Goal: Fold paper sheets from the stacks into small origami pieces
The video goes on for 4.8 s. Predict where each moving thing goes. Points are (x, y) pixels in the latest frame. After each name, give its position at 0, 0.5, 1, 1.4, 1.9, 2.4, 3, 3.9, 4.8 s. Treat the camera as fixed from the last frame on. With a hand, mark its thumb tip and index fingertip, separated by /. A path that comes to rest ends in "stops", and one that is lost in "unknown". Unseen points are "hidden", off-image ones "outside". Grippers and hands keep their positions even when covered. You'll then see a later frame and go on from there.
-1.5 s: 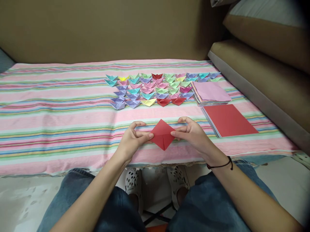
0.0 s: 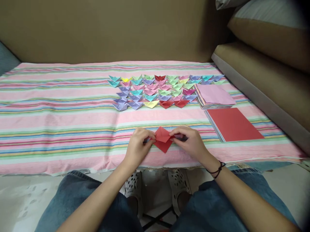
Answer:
left hand: (154, 139)/(156, 141) (152, 143)/(161, 142) (153, 148)/(162, 145) (162, 158)/(169, 149) (162, 156)/(167, 150) stops
right hand: (172, 137)/(169, 137) (174, 139)/(166, 140) (167, 142)/(164, 137) (167, 144)/(164, 138) (167, 145)/(164, 138) (167, 145)/(164, 138) (167, 145)/(164, 137) (169, 143)/(163, 141) (169, 143)/(162, 141)

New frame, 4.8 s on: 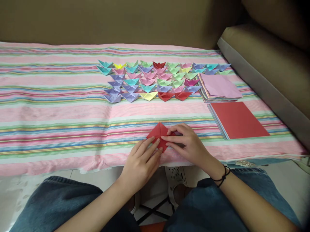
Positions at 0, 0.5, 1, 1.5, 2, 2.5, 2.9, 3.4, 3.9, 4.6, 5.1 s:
folded red origami paper: (160, 137) (160, 136) (160, 137) (160, 137) (161, 136) (160, 136) (160, 136) (160, 137) (162, 138) (162, 132) (166, 129)
left hand: (158, 157)/(165, 150) (158, 158)/(165, 150) (158, 157)/(165, 150) (158, 157)/(162, 151) (158, 158)/(162, 152) (159, 159)/(162, 153) (155, 164)/(162, 149) (158, 162)/(161, 148) (154, 141)/(150, 134) (163, 135)/(148, 123) (155, 130)/(138, 121)
right hand: (168, 141)/(160, 139) (168, 141)/(160, 139) (168, 141)/(160, 138) (168, 142)/(163, 137) (181, 138)/(177, 134) (170, 147)/(163, 141) (170, 147)/(163, 142) (168, 142)/(165, 138) (166, 141)/(166, 119) (164, 135)/(169, 115) (167, 130)/(175, 113)

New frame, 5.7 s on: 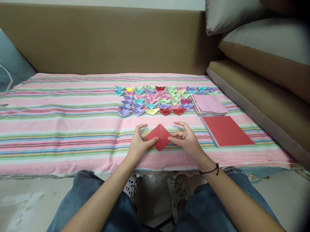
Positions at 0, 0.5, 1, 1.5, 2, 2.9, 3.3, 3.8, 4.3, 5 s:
folded red origami paper: (160, 137) (166, 136) (163, 134) (162, 134) (163, 148) stops
left hand: (159, 137)/(147, 127) (160, 137)/(148, 127) (157, 135)/(146, 125) (156, 134)/(152, 131) (157, 142)/(154, 132) (160, 157)/(163, 158) (159, 150)/(160, 150) (162, 164)/(165, 154) (174, 181)/(169, 157) (169, 170)/(163, 151)
right hand: (169, 137)/(174, 124) (167, 137)/(173, 124) (171, 135)/(176, 123) (169, 140)/(171, 129) (166, 146)/(169, 137) (171, 149)/(164, 150) (166, 147)/(163, 148) (162, 144)/(164, 147) stops

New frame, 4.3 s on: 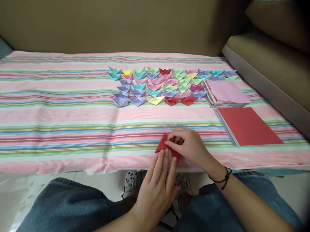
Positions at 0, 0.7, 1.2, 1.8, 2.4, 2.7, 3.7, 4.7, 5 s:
folded red origami paper: (168, 147) (169, 147) (170, 146) (170, 147) (170, 147) (169, 147) (170, 147) (170, 147) (173, 143)
left hand: (180, 185)/(175, 158) (175, 172)/(167, 150) (175, 171)/(167, 150) (174, 169)/(167, 149) (170, 166)/(168, 150) (171, 166)/(169, 150) (165, 166)/(166, 150) (159, 155)/(163, 151) (157, 150)/(164, 145)
right hand: (167, 141)/(169, 144) (166, 140)/(169, 142) (165, 139)/(168, 141) (164, 139)/(168, 141) (164, 138)/(169, 141) (167, 140)/(165, 140) (168, 145)/(162, 138) (171, 145)/(161, 138) (174, 162)/(166, 142)

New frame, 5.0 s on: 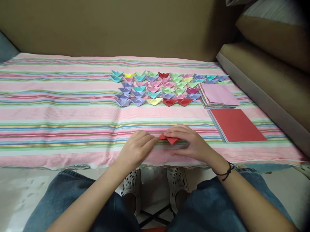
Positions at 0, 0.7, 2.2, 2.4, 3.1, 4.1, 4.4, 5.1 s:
folded red origami paper: (170, 139) (167, 134) (169, 132) (167, 135) (165, 150) (163, 148) (162, 145) (162, 143)
left hand: (155, 144)/(162, 140) (167, 136)/(166, 138) (166, 134)/(164, 135) (163, 131)/(162, 129) (165, 140)/(157, 131) (164, 158)/(164, 154) (165, 155)/(165, 153) (158, 143)/(159, 142)
right hand: (170, 155)/(163, 137) (166, 139)/(173, 125) (168, 136)/(175, 123) (173, 131)/(174, 121) (167, 145)/(167, 138) (171, 143)/(163, 147) (171, 143)/(163, 147) (162, 140)/(162, 143)

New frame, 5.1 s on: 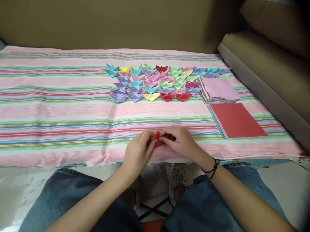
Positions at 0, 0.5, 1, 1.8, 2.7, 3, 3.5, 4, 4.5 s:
left hand: (155, 140)/(156, 140) (163, 161)/(162, 146) (164, 163)/(161, 144) (161, 160)/(161, 145) (159, 159)/(160, 145) (157, 157)/(161, 146) (157, 157)/(161, 145) (150, 160)/(154, 149) (152, 153)/(153, 146)
right hand: (160, 137)/(159, 141) (159, 137)/(162, 140) (159, 137)/(161, 137) (159, 132)/(161, 135) (162, 140)/(155, 135) stops

